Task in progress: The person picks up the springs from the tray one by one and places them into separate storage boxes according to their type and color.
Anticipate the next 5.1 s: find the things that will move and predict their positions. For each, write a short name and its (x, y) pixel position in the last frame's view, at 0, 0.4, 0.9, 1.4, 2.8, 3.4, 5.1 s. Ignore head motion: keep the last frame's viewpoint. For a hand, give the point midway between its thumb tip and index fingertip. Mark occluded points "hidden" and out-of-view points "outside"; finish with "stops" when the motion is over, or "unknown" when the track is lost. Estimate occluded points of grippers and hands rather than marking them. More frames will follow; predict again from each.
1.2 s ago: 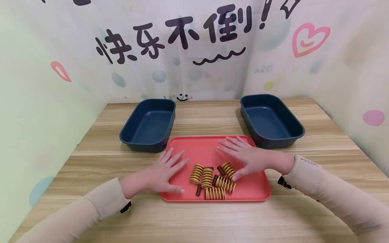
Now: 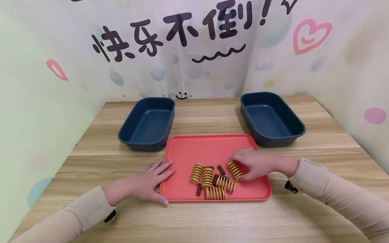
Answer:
large gold coil spring: (235, 171) (238, 167) (242, 154) (248, 137) (256, 102) (257, 101) (256, 112)
right hand: (234, 172) (236, 168) (241, 154) (247, 138) (255, 103) (255, 101) (258, 113)

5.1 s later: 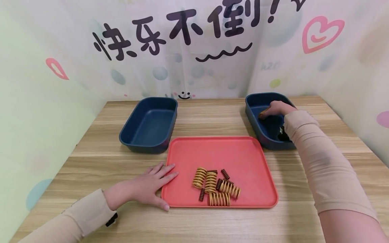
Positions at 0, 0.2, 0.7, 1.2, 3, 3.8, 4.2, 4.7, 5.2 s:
large gold coil spring: (230, 189) (230, 189) (230, 189) (230, 189) (230, 189) (231, 188) (233, 185) (237, 178) (241, 170)
right hand: (264, 114) (264, 113) (266, 108) (249, 98) (228, 192) (229, 191) (231, 187) (235, 180) (239, 173)

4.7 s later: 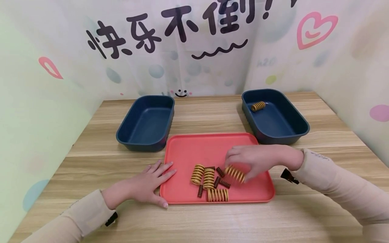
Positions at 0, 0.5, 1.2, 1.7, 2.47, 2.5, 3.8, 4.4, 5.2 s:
large gold coil spring: (235, 173) (239, 166) (244, 154) (249, 140) (256, 125) (256, 124) (264, 111) (265, 110) (263, 113)
right hand: (233, 176) (236, 168) (242, 156) (247, 142) (255, 127) (256, 126) (262, 113) (262, 111) (261, 114)

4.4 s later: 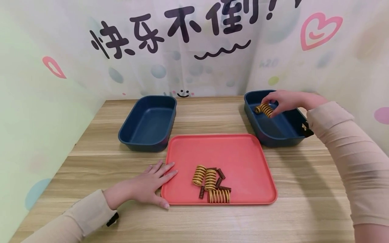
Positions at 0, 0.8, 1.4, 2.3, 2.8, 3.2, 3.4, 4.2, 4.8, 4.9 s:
large gold coil spring: (267, 111) (264, 113) (265, 116) (264, 116) (264, 117) stops
right hand: (265, 112) (263, 115) (264, 116) (262, 118) (263, 118) (262, 114) (262, 109) (249, 105) (232, 126) (230, 129)

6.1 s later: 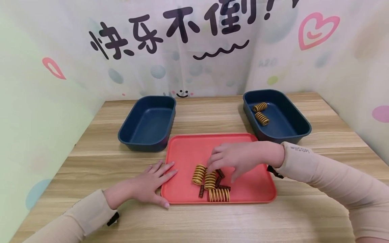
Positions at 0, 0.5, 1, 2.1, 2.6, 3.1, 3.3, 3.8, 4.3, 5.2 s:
large gold coil spring: (219, 195) (219, 195) (219, 195) (220, 195) (222, 193) (223, 190) (223, 186) (226, 179) (229, 169) (241, 135)
right hand: (218, 179) (218, 193) (216, 196) (216, 196) (217, 194) (219, 193) (220, 188) (223, 181) (226, 171) (237, 138)

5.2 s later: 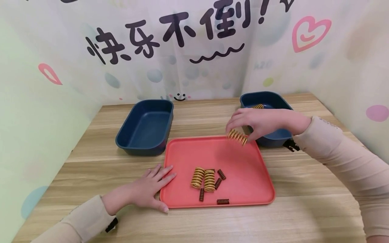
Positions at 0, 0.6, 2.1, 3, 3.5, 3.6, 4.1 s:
large gold coil spring: (238, 137) (243, 121) (256, 107) (262, 111) stops
right hand: (234, 140) (242, 122) (255, 108) (261, 111) stops

